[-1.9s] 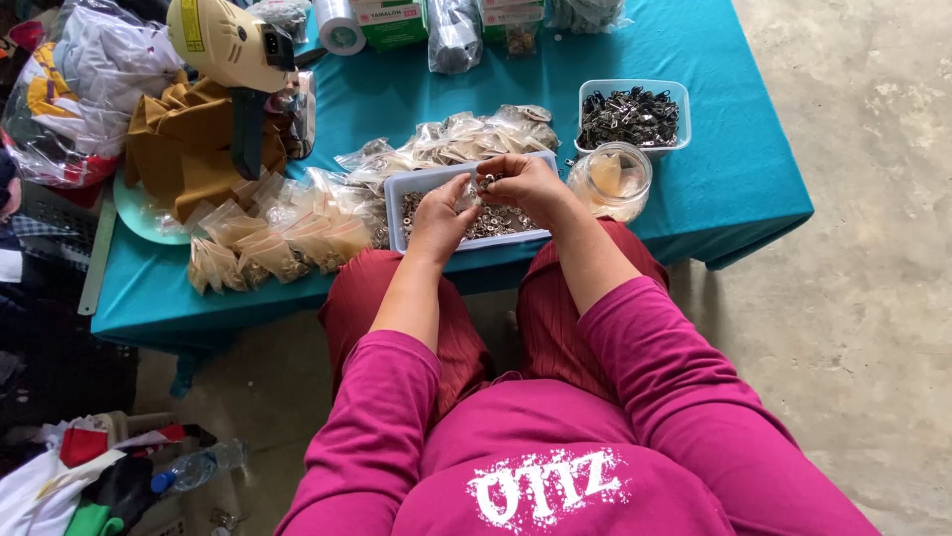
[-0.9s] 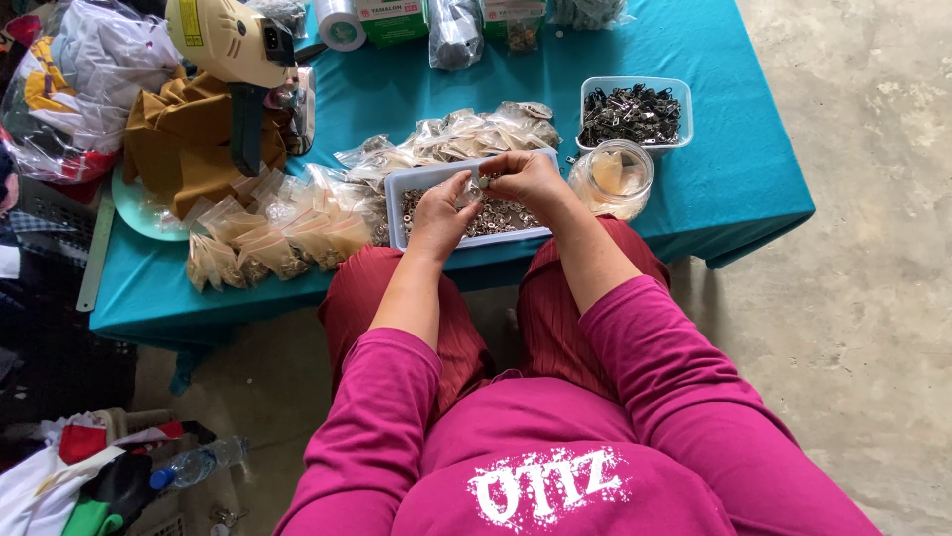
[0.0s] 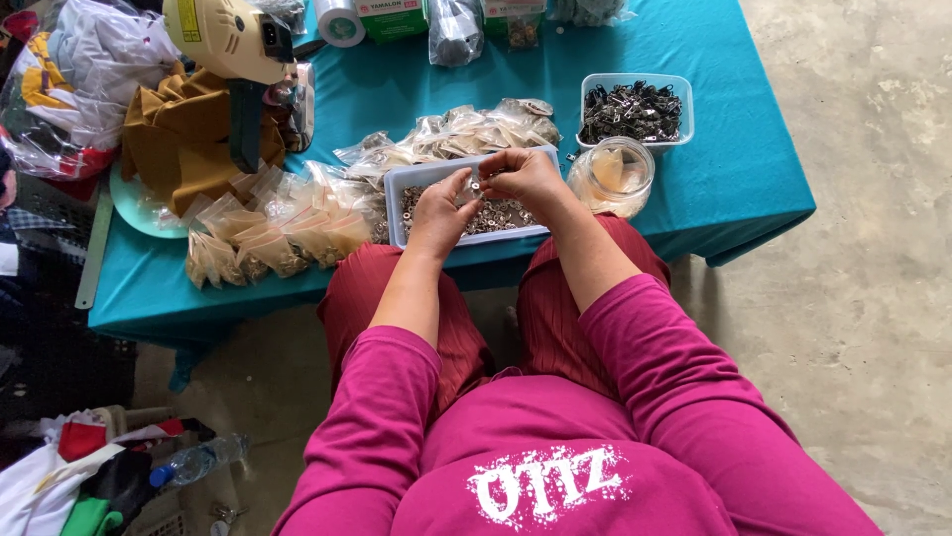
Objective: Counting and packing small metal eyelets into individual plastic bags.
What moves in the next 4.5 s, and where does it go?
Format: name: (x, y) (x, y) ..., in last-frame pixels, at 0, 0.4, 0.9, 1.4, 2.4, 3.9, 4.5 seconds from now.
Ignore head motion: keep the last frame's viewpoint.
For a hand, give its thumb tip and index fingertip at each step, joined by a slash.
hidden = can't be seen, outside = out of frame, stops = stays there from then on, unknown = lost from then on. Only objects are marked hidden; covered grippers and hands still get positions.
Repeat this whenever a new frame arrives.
left hand: (478, 203)/(472, 170) (478, 203)/(472, 170) (478, 203)/(472, 170) (479, 203)/(474, 170) (483, 198)/(477, 167) (497, 186)/(492, 157) (491, 180)/(481, 149)
right hand: (489, 185)/(477, 163) (489, 182)/(483, 159) (488, 182)/(479, 158) (485, 182)/(477, 159) (489, 176)/(478, 159) (497, 169)/(475, 163) (484, 160)/(466, 162)

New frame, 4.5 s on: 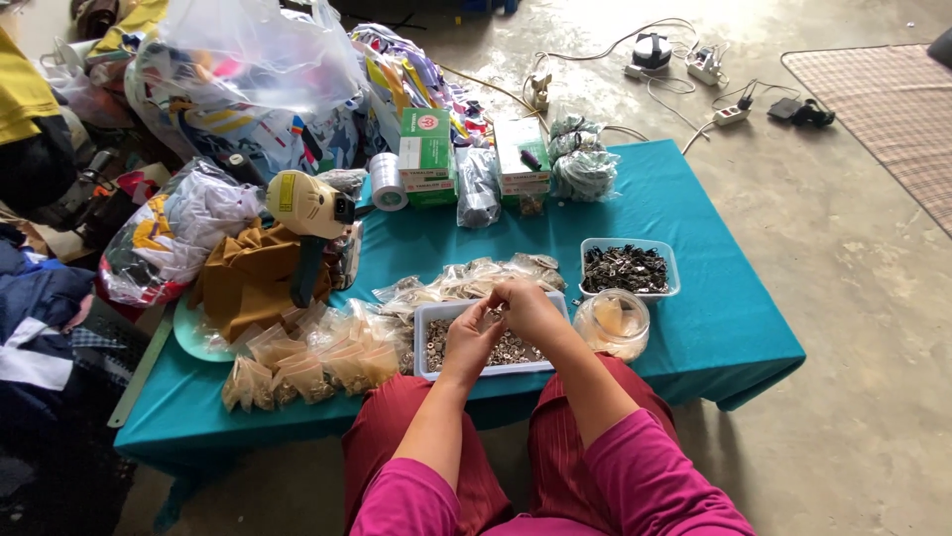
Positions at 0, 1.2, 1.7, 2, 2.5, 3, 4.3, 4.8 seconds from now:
small clear zip bag with eyelets: (489, 317) (471, 288) (472, 294) (479, 294) stops
left hand: (511, 322)/(503, 297) (492, 292)/(471, 267) (491, 297)/(471, 272) (495, 300)/(476, 276) (503, 303)/(487, 279) stops
right hand: (504, 306)/(489, 306) (499, 362)/(490, 354) (508, 329)/(497, 317) (511, 293)/(513, 279) (502, 288)/(492, 274) (499, 291)/(490, 280) stops

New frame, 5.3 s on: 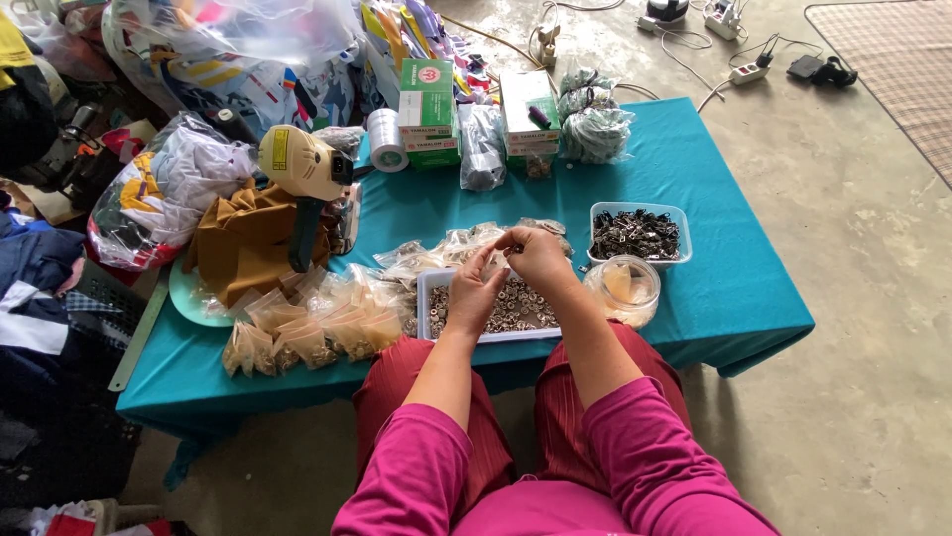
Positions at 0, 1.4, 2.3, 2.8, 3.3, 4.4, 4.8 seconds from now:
small clear zip bag with eyelets: (492, 264) (489, 264) (481, 259) (499, 265) (503, 268) (549, 231) (549, 231)
left hand: (510, 269)/(498, 243) (507, 271)/(497, 246) (494, 259)/(473, 240) (493, 259)/(482, 245) (517, 281)/(513, 271) (527, 315)/(526, 298) (528, 320)/(527, 302)
right hand: (511, 256)/(493, 247) (497, 248)/(484, 244) (502, 278)/(490, 239) (502, 243)/(493, 246) (516, 260)/(514, 260) (553, 220)/(549, 215) (624, 272)/(621, 271)

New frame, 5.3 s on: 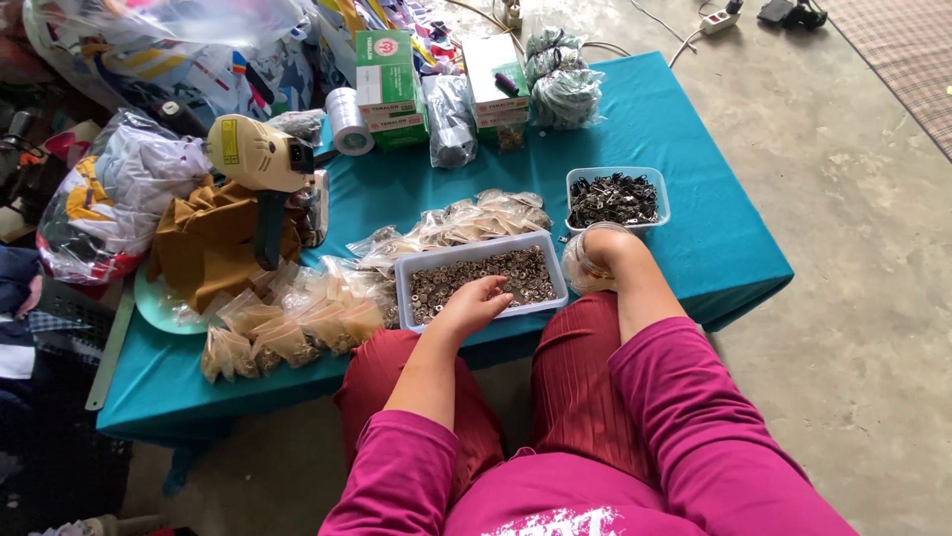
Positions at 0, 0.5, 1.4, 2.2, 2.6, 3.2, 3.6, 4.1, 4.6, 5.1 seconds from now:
small clear zip bag: hidden hidden (592, 248) (606, 226) (564, 196) (479, 267) (485, 259) (493, 272) (492, 270) (502, 278)
left hand: (512, 299)/(508, 281) (511, 300)/(505, 281) (512, 297)/(509, 280) (513, 295)/(510, 277) (506, 265)/(518, 260) (454, 241)/(459, 233) (460, 242)/(456, 228) (489, 258)/(497, 256) (494, 265)/(496, 262) (500, 265)/(508, 262)
right hand: (588, 261)/(592, 256) (603, 258)/(584, 263) (581, 262)/(587, 239) (616, 233)/(621, 200) (583, 214)/(587, 208) (500, 282)/(498, 284) (508, 261)/(505, 258) (510, 250)/(510, 234) (499, 267)/(496, 255) (502, 264)/(491, 270)

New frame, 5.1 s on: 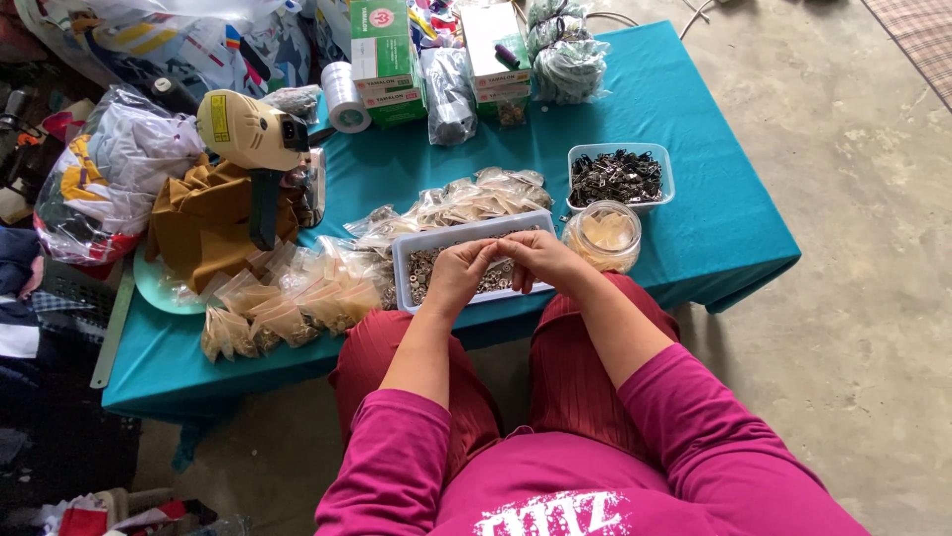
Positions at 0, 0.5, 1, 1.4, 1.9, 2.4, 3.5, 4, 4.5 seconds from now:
small clear zip bag: (498, 259) (476, 301) (436, 258) (431, 255) (454, 232) (454, 233) (474, 241) stops
left hand: (496, 246)/(504, 243) (519, 287)/(521, 280) (430, 232)/(433, 215) (422, 232)/(419, 213) (475, 241)/(453, 208) (473, 244)/(455, 215) (479, 259)/(473, 232) stops
right hand: (498, 244)/(488, 251) (504, 246)/(501, 300) (450, 272)/(450, 268) (421, 298)/(445, 301) (488, 288)/(493, 271) (498, 283)/(490, 278) (502, 242)/(492, 220) (494, 241)/(484, 224) (494, 244)/(482, 223)

